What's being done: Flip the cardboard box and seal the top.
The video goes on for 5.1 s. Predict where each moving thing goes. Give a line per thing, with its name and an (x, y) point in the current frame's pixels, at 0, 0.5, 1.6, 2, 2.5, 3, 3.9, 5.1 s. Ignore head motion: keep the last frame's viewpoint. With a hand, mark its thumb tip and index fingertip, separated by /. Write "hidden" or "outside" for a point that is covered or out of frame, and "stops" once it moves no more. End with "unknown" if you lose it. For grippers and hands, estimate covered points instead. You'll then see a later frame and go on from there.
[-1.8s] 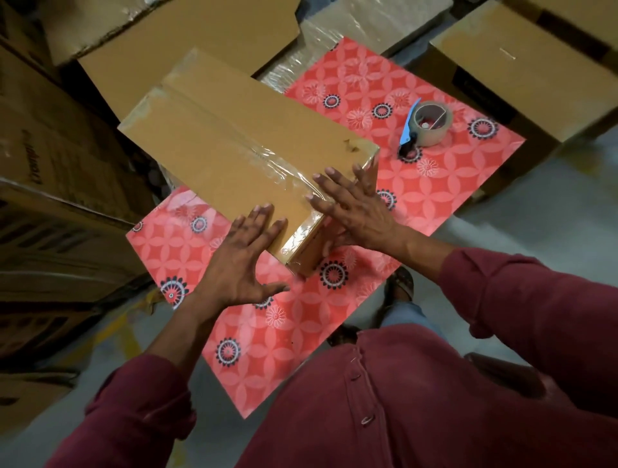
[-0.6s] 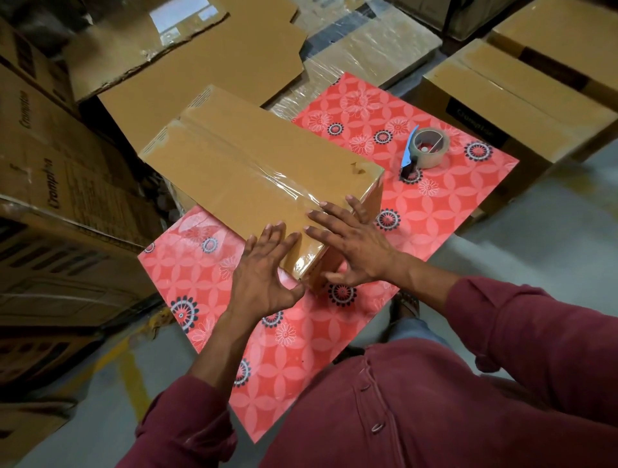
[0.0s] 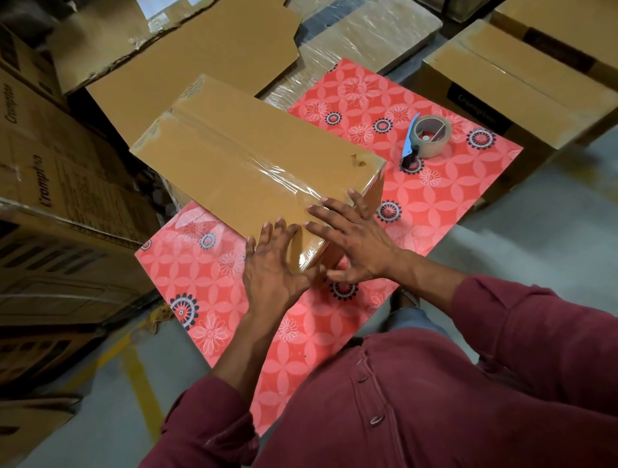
taped brown cardboard box: (259, 171) (259, 171) (256, 207) (233, 239) (217, 235) (224, 207) (262, 175) (265, 176)
blue tape dispenser with tape roll: (427, 138) (427, 138) (427, 138) (427, 138) (427, 138) (427, 138) (427, 138) (401, 119)
left hand: (322, 267)/(295, 226) (315, 284)/(292, 230) (207, 199)/(204, 212) (219, 192)/(184, 193) (288, 218)/(265, 214) (165, 263)/(148, 245) (267, 218)/(214, 232) (349, 151)/(342, 152)
right hand: (323, 267)/(310, 217) (313, 275)/(309, 217) (293, 192)/(317, 175) (276, 196)/(292, 191) (306, 173)/(272, 144) (252, 254)/(238, 242) (335, 181)/(340, 163) (404, 110)/(387, 102)

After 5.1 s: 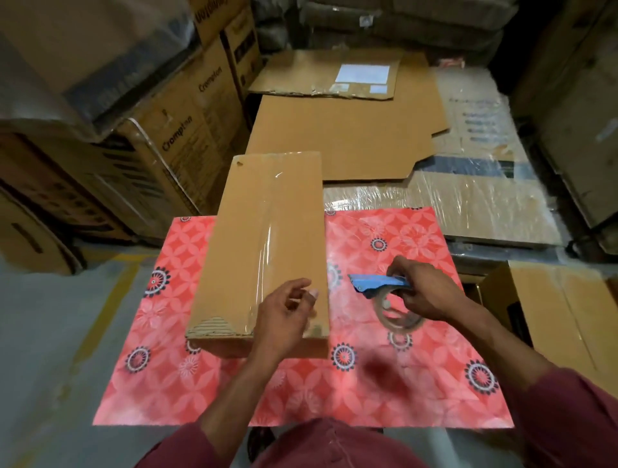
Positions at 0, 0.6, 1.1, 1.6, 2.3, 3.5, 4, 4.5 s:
blue tape dispenser with tape roll: (391, 299) (224, 284) (221, 319) (242, 332) (235, 334) (217, 336) (312, 332) (331, 334)
left hand: (313, 289)/(311, 284) (209, 279)/(227, 287) (179, 317)/(185, 325) (177, 324)/(171, 348) (184, 329)/(188, 347) (217, 360)/(214, 317) (219, 361)/(214, 317) (297, 365)/(301, 311)
right hand: (400, 295)/(391, 277) (229, 303)/(245, 268) (229, 352)/(240, 298) (254, 353)/(256, 313) (244, 352)/(247, 310) (229, 344)/(226, 329) (321, 342)/(305, 329) (357, 339)/(324, 326)

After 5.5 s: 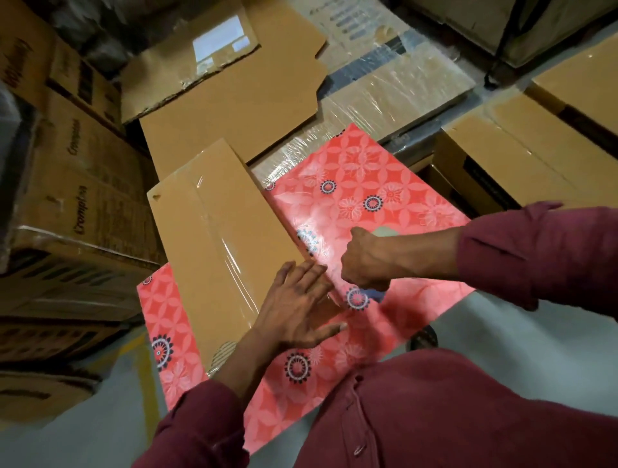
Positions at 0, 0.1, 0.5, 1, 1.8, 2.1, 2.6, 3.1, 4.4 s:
blue tape dispenser with tape roll: (380, 265) (395, 266) (392, 262) (379, 260) stops
left hand: (345, 325)/(331, 284) (348, 325)/(329, 291) (356, 308)/(342, 285) (334, 277)/(325, 284) (327, 273)/(320, 277) (326, 273)/(324, 275) (324, 274)/(330, 256) (326, 273)/(330, 253) (202, 381)/(213, 337)
right hand: (379, 283)/(373, 275) (395, 278)/(393, 272) (384, 256)/(371, 262) (377, 252)/(362, 250) (322, 327)/(335, 283) (291, 342)/(328, 303) (324, 292)/(322, 291) (320, 308)/(323, 291) (246, 353)/(250, 308)

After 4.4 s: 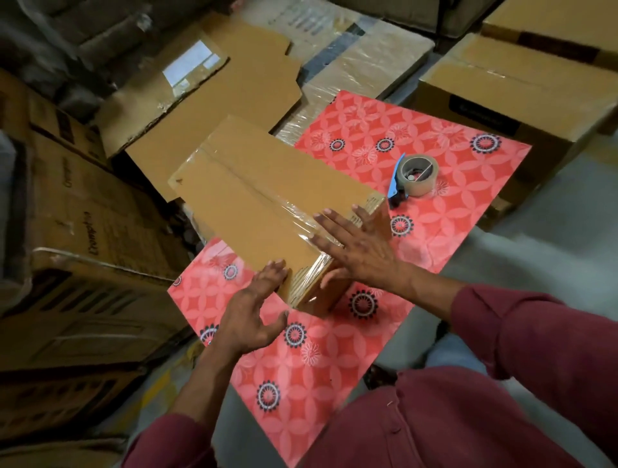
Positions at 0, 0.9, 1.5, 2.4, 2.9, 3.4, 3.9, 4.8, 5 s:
taped brown cardboard box: (275, 210) (275, 210) (275, 210) (275, 210) (275, 206) (281, 210) (268, 212) (534, 14) (551, 30)
left hand: (288, 309)/(285, 267) (307, 314)/(289, 272) (311, 296)/(292, 255) (287, 298)/(291, 275) (279, 280)/(276, 266) (234, 228)/(222, 245) (245, 221)/(243, 241) outside/(539, 5) outside/(562, 19)
right hand: (321, 277)/(313, 232) (335, 301)/(304, 257) (314, 309)/(300, 257) (310, 286)/(298, 258) (315, 281)/(297, 263) (305, 157)/(311, 143) (301, 148)/(293, 144) outside outside

